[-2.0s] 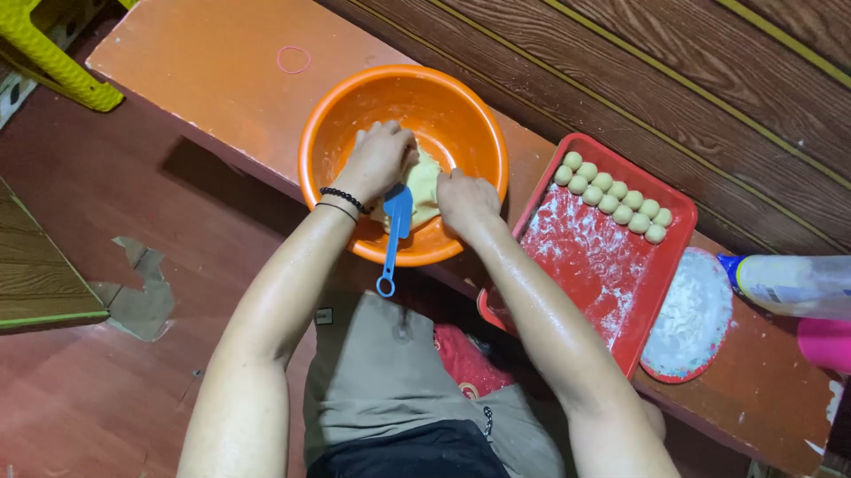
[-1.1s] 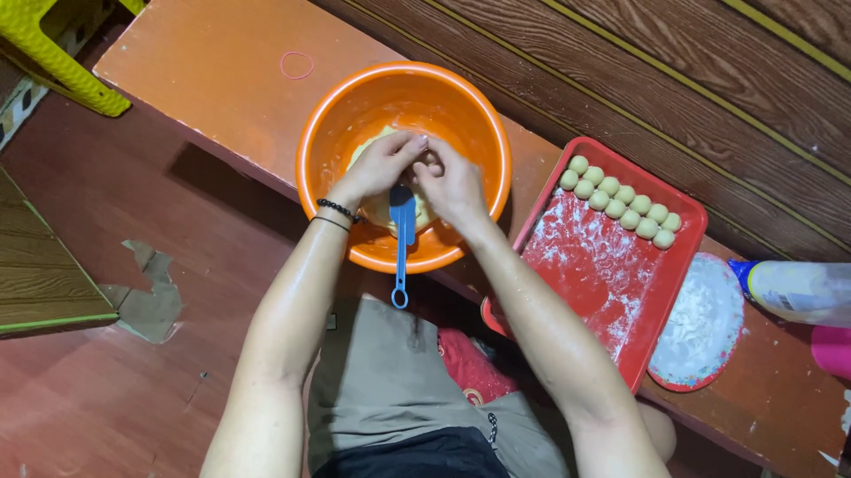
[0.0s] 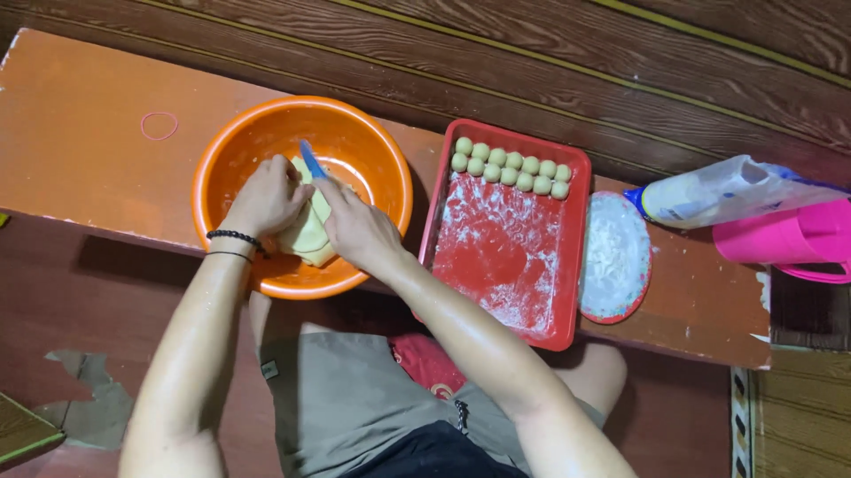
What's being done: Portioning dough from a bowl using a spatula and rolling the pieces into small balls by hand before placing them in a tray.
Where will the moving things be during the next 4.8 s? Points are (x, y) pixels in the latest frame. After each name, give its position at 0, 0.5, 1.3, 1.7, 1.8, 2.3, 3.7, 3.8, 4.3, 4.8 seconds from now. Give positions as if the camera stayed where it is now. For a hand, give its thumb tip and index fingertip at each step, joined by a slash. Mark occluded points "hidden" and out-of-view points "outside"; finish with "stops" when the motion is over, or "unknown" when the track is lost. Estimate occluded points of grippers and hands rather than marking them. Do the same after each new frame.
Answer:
blue spatula: (319, 175) (339, 166) (306, 166) (315, 175) (310, 172) (318, 180) (349, 201) stops
right hand: (332, 215)/(311, 178) (333, 182)/(338, 196) (310, 178)/(321, 178) (319, 183)/(329, 187) (309, 186)/(324, 186) (320, 193)/(336, 198) (363, 213)/(372, 223) (360, 217)/(365, 227) (361, 220)/(367, 230) (360, 213)/(370, 217)

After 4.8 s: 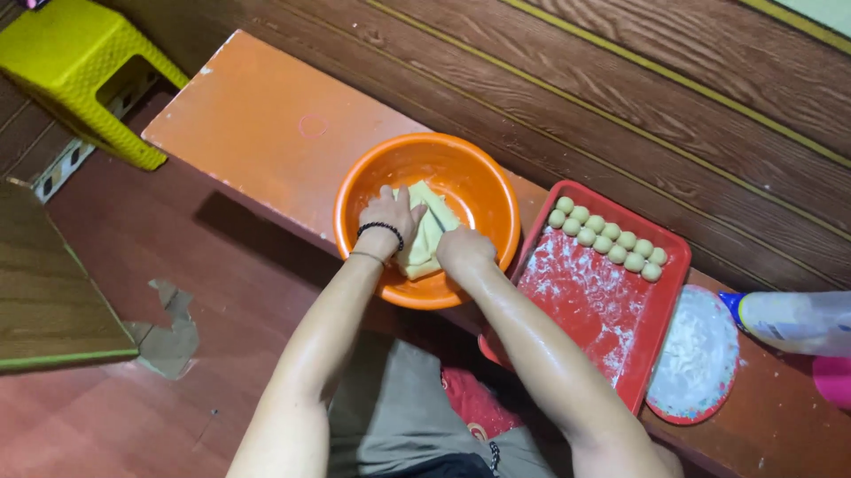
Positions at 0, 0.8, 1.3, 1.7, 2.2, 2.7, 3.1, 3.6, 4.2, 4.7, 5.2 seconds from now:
blue spatula: (439, 223) (446, 234) (453, 238) (454, 240) (447, 238) (407, 252) (407, 252) (407, 252) (407, 252) (415, 248) (438, 233)
strip of dough: (437, 207) (437, 207) (437, 207) (437, 207) (437, 207) (438, 205) (437, 205) (448, 182) (435, 223) (449, 222) (449, 222)
left hand: (423, 204)/(402, 190) (422, 205)/(400, 190) (422, 204)/(402, 190) (423, 205)/(402, 189) (423, 195)/(404, 190) (424, 208)/(407, 188) (420, 208)/(408, 190) (425, 209)/(410, 189) (408, 190)/(407, 188) (381, 171)/(393, 153) (424, 236)/(414, 223)
right hand: (452, 241)/(458, 247) (470, 274)/(471, 256) (464, 273)/(475, 248) (462, 267)/(473, 245) (438, 250)/(447, 247) (456, 229)/(456, 215) (449, 228)/(453, 215) (464, 186)/(467, 170) (463, 212)/(460, 201) (412, 277)/(411, 275) (438, 245)/(446, 241)

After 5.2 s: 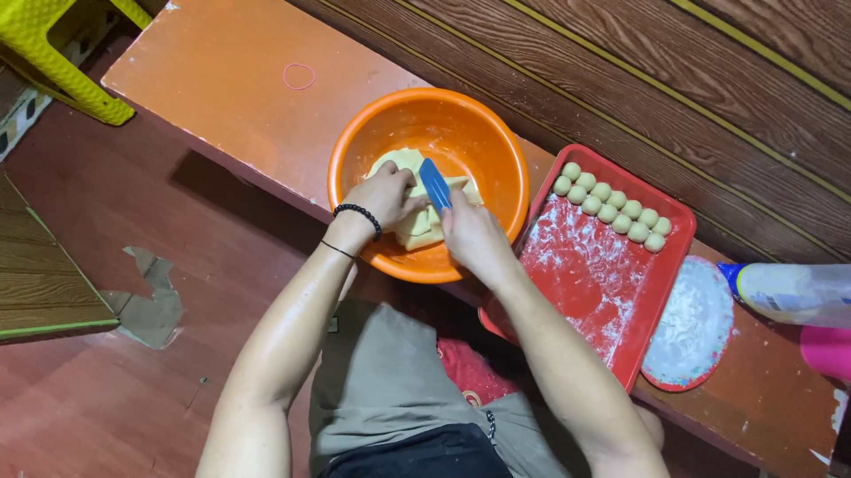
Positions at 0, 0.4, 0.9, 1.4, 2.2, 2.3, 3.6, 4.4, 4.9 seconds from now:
blue spatula: (440, 199) (428, 193) (446, 184) (455, 162) stops
small piece of dough: hidden (413, 192) (399, 147) (411, 155) (441, 151) (440, 152) (452, 155) stops
left hand: (423, 202)/(412, 188) (419, 199)/(408, 186) (398, 132)/(408, 122) (399, 102)/(401, 145) (454, 157)/(450, 142) (453, 152)/(448, 142) (458, 161)/(457, 139) (457, 154)/(455, 144) (454, 154)/(457, 143)
right hand: (440, 212)/(448, 207) (434, 205)/(439, 210) (445, 187)/(450, 190) (426, 183)/(427, 152) (454, 167)/(459, 149) (459, 164)/(461, 150) (458, 170)/(460, 146) (452, 170)/(464, 142) (458, 166)/(462, 148)

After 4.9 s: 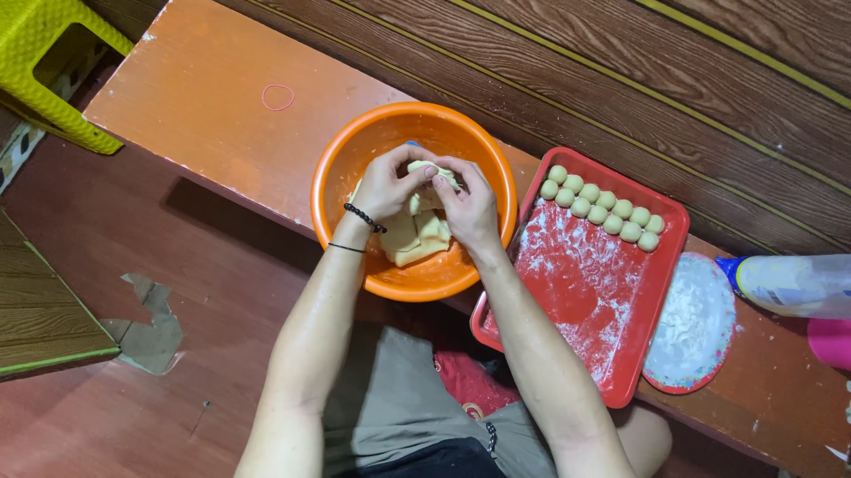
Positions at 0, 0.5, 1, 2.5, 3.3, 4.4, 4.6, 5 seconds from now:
blue spatula: (412, 145) (412, 145) (412, 145) (412, 145) (412, 145) (434, 166) (436, 165) (444, 180)
small piece of dough: (433, 170) (439, 163) (505, 203) (602, 326) (619, 315) (398, 179) (397, 176) (390, 169)
left hand: (433, 166)/(435, 155) (432, 164)/(436, 149) (491, 203)/(488, 184) (596, 335)/(604, 314) (598, 320)/(602, 305) (393, 174)/(396, 167) (388, 169)/(392, 164) (393, 166)/(393, 156)
right hand: (436, 178)/(439, 160) (460, 169)/(460, 153) (534, 218)/(544, 207) (616, 342)/(619, 321) (629, 335)/(646, 319) (438, 191)/(445, 179) (440, 190)/(448, 184) (443, 201)/(457, 160)

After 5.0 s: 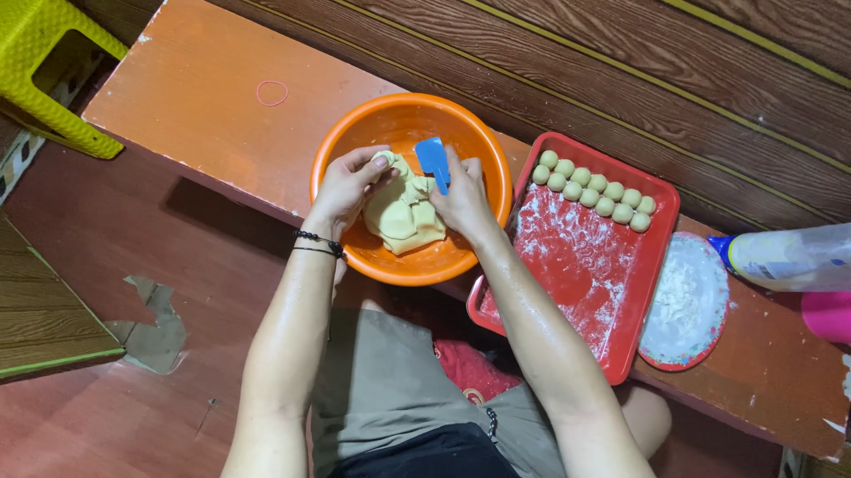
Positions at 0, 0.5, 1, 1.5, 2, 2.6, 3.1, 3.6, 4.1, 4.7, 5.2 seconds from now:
blue spatula: (437, 169) (405, 168) (398, 167) (404, 172) (422, 215) stops
small piece of dough: (386, 161) (384, 159) (389, 163) (382, 168) (409, 199) (548, 270) (566, 290) (582, 300) (579, 272) (613, 279) (582, 303)
left hand: (388, 157)/(388, 148) (391, 158)/(388, 148) (394, 164)/(391, 157) (395, 171)/(391, 156) (419, 208)/(410, 174) (548, 278)/(552, 248) (566, 296)/(570, 270) (582, 305)/(586, 280) (550, 269)/(550, 241) (582, 327)/(599, 284) (593, 316)/(598, 290)
right hand: (438, 191)/(451, 150) (413, 187)/(408, 177) (410, 191)/(411, 193) (414, 191)/(419, 193) (437, 228)/(441, 167) (546, 287)/(564, 253) (572, 306)/(581, 277) (587, 317)/(603, 298) (616, 296)/(629, 280) (593, 294)/(625, 292) (583, 320)/(603, 284)

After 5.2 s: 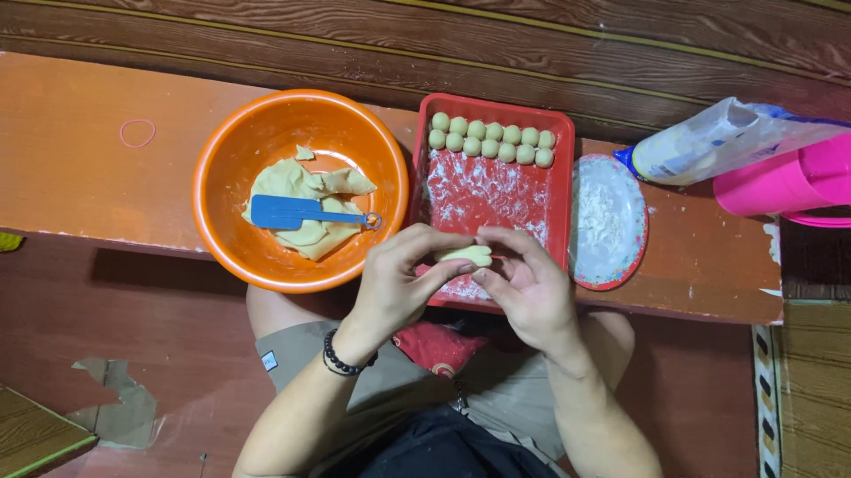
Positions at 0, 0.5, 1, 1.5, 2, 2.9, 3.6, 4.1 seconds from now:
small piece of dough: (467, 255) (472, 250) (469, 211) (470, 222) (450, 259) (450, 245) (467, 230) (457, 250)
left hand: (475, 264)/(472, 238) (458, 255)/(460, 235) (439, 235)/(440, 207) (435, 249)/(443, 221) (461, 266)/(460, 248) (419, 240)/(421, 218) (432, 251)/(420, 219) (452, 258)/(452, 233)
right hand: (477, 270)/(484, 230) (491, 261)/(496, 241) (489, 235)/(504, 223) (476, 240)/(491, 222) (466, 270)/(467, 252) (485, 261)/(485, 240) (482, 242)/(491, 222) (478, 264)/(480, 245)

